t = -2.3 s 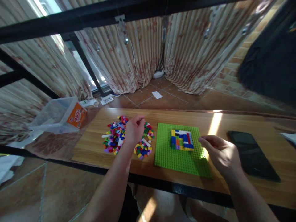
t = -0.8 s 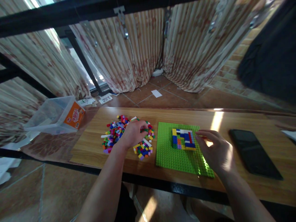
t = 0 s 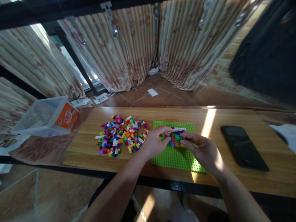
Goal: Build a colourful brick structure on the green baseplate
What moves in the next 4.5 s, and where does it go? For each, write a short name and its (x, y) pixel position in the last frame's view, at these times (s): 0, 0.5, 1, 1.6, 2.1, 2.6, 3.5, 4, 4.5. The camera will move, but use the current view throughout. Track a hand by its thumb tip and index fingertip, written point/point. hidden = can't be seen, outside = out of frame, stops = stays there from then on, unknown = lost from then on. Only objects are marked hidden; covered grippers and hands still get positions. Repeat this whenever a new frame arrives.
left hand: (168, 137)/(174, 133) (165, 136)/(169, 131) (168, 138)/(173, 133) (173, 142)/(173, 135) (173, 142)/(173, 135) (165, 135)/(166, 126) (134, 116)/(134, 112) (134, 119)/(135, 115) (139, 130)/(144, 126)
right hand: (182, 141)/(180, 137) (179, 134)/(177, 132) (178, 135)/(176, 131) (178, 135)/(175, 131) (182, 132)/(182, 128) (190, 128)/(189, 127) (153, 151)/(150, 150) (148, 151)/(144, 151) (149, 138)/(146, 136)

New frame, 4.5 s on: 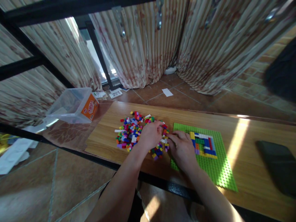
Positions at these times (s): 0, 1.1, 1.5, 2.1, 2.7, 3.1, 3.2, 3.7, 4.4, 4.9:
small yellow brick: hidden (168, 138) (199, 131) (201, 135) (201, 136) hidden hidden hidden hidden hidden
left hand: (160, 129)/(165, 126) (163, 136)/(165, 135) (163, 135)/(165, 135) (164, 134)/(165, 133) (164, 134)/(165, 134) (164, 134)/(165, 133) (164, 134)/(166, 132) (164, 134)/(165, 133) (161, 138)/(166, 136) (163, 136)/(164, 135)
right hand: (169, 139)/(166, 136) (171, 138)/(167, 138) (200, 133)/(198, 131) (206, 137)/(202, 137) (202, 137)/(201, 136) (206, 135)/(204, 133) (204, 134)/(203, 134) (199, 134)/(200, 135) (205, 132)/(203, 134) (206, 133)/(205, 133)

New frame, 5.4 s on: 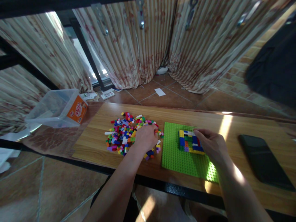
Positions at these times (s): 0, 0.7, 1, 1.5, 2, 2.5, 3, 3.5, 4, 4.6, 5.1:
small orange brick: hidden hidden hidden hidden (182, 138) (198, 137) (193, 141) (190, 143) (190, 141) (190, 142) (192, 144)
left hand: (155, 133)/(157, 132) (158, 136)/(157, 136) (158, 136)/(157, 135) (158, 135)/(157, 135) (183, 141)/(182, 138) (186, 137)/(189, 138) (177, 133)/(181, 134) (178, 134)/(181, 135) (178, 133)/(182, 135) (177, 134)/(178, 135) (180, 134)/(181, 139)
right hand: (194, 131)/(193, 132) (194, 131)/(193, 133) (194, 131)/(193, 133) (195, 131)/(193, 132) (185, 141)/(181, 136) (202, 139)/(200, 136) (196, 141)/(190, 140) (193, 140)/(188, 140) (195, 137)/(197, 131) (192, 137)/(194, 131) (195, 137)/(190, 133)

